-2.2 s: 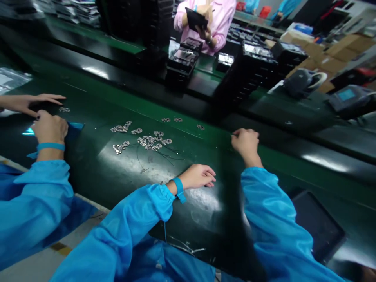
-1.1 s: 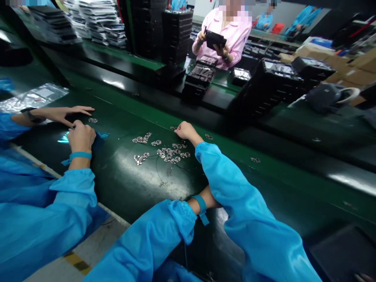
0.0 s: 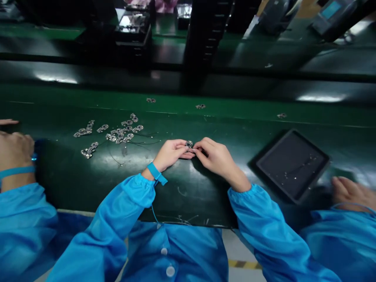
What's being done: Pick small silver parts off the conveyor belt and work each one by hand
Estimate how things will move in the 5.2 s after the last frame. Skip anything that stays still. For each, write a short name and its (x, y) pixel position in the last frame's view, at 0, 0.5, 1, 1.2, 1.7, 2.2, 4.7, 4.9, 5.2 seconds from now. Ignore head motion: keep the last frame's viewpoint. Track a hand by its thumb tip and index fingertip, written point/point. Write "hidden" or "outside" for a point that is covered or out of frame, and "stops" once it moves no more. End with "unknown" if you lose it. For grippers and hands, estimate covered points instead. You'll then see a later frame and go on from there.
small silver metal part: (189, 145) (192, 146) (192, 147) (192, 146) (192, 147) (193, 148) (161, 99) stops
small silver metal part: (282, 115) (282, 115) (282, 115) (282, 115) (282, 115) (282, 115) (223, 112) (224, 114) (219, 114)
right hand: (197, 150)/(194, 150) (196, 150)/(196, 152) (195, 150)/(196, 152) (195, 150)/(196, 151) (197, 150)/(197, 150) (197, 147)/(196, 148) (232, 103)/(244, 103) (232, 114)/(240, 116) (229, 116)/(232, 118)

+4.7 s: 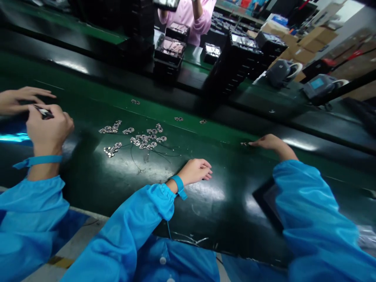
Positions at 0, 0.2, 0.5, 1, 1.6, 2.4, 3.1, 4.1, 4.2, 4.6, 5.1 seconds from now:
small silver metal part: (245, 143) (244, 145) (240, 143) (225, 171) (229, 170) (225, 171) stops
left hand: (208, 172)/(211, 169) (208, 172)/(211, 170) (207, 170)/(211, 171) (209, 158)/(211, 169) (213, 169)/(214, 168) (213, 172)/(215, 170) stops
right hand: (248, 136)/(259, 139) (245, 145)/(253, 149) (243, 146)/(245, 148) (217, 173)/(216, 175) (216, 173)/(213, 172) (217, 173)/(216, 173) (216, 174)/(214, 174) (216, 173)/(214, 169) (216, 173)/(214, 169) (217, 172)/(215, 173) (218, 172)/(217, 173)

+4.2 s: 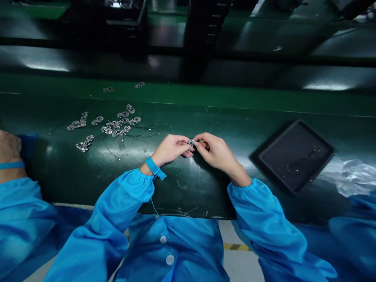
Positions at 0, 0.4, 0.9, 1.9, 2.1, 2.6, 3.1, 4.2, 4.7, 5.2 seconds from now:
small silver metal part: (192, 143) (191, 142) (193, 142) (173, 102) (170, 95) stops
small silver metal part: (135, 121) (135, 121) (135, 121) (135, 121) (135, 121) (138, 124) (197, 117) (191, 136) (190, 138) (191, 139)
left hand: (193, 148)/(195, 147) (193, 148)/(195, 147) (193, 147)/(196, 148) (191, 146)/(192, 144) (189, 149)/(193, 144) (187, 148)/(190, 147) (188, 145)/(190, 144) (192, 140)/(189, 138) (192, 141)/(192, 138) (194, 143)/(193, 139)
right hand: (196, 144)/(194, 142) (196, 143)/(196, 145) (198, 144)/(197, 145) (183, 93)/(189, 97) (153, 115)/(154, 113) (138, 126)/(143, 121) (199, 113)/(205, 112) (194, 141)/(193, 142) (196, 144)/(195, 146) (197, 143)/(197, 146)

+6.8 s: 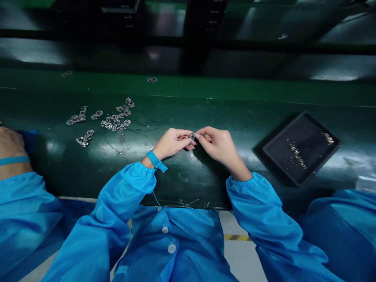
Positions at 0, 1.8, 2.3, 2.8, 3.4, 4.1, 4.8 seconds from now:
small silver metal part: (193, 136) (187, 105) (163, 85) stops
small silver metal part: (129, 102) (129, 102) (127, 106) (125, 103) (189, 134) (189, 127) (189, 130)
left hand: (194, 141)/(198, 140) (191, 139)/(189, 125) (182, 138)/(184, 141) (186, 142)/(189, 142) (191, 127)/(194, 132) (193, 130)/(191, 128) (193, 134)/(193, 131)
right hand: (197, 136)/(196, 137) (199, 101)/(201, 103) (126, 109)/(134, 103) (129, 105)/(137, 102) (191, 127)/(197, 128) (195, 132)/(194, 133) (196, 133)/(195, 135)

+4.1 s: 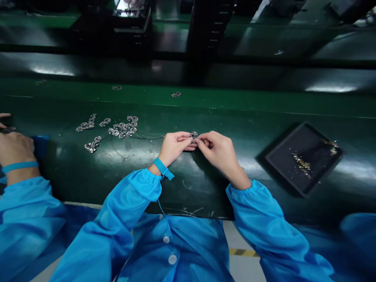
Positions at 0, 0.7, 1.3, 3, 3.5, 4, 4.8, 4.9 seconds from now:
small silver metal part: (194, 136) (194, 138) (195, 140) (168, 100) stops
small silver metal part: (132, 119) (132, 119) (132, 119) (132, 119) (135, 127) (163, 116) (191, 136) (192, 137)
right hand: (199, 140)/(198, 141) (200, 141)/(199, 143) (201, 140)/(201, 142) (139, 133)/(147, 132) (136, 134)/(140, 135) (168, 120)/(173, 121) (202, 142)/(199, 141) (200, 143)/(197, 144)

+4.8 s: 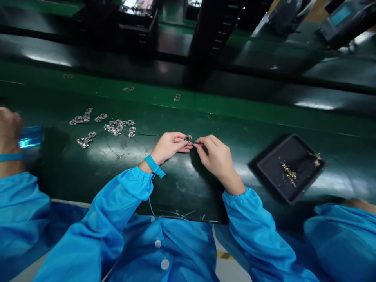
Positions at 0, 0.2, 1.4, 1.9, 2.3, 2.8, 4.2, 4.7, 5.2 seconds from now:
small silver metal part: (189, 139) (190, 139) (192, 145) (192, 144) (192, 144) (192, 146) hidden (169, 102) (169, 102)
left hand: (191, 142)/(190, 140) (193, 143)/(191, 141) (192, 148)/(194, 147) (192, 148)/(194, 148) (191, 148)/(193, 146) (192, 150)/(195, 150) (189, 148)/(192, 146) unknown
right hand: (199, 145)/(196, 144) (197, 146)/(193, 147) (196, 148)/(196, 148) (196, 148)/(196, 149) (197, 148)/(196, 148) (196, 147)/(194, 146) (188, 104)/(192, 99) (136, 136)/(140, 135) (136, 122)/(142, 124)

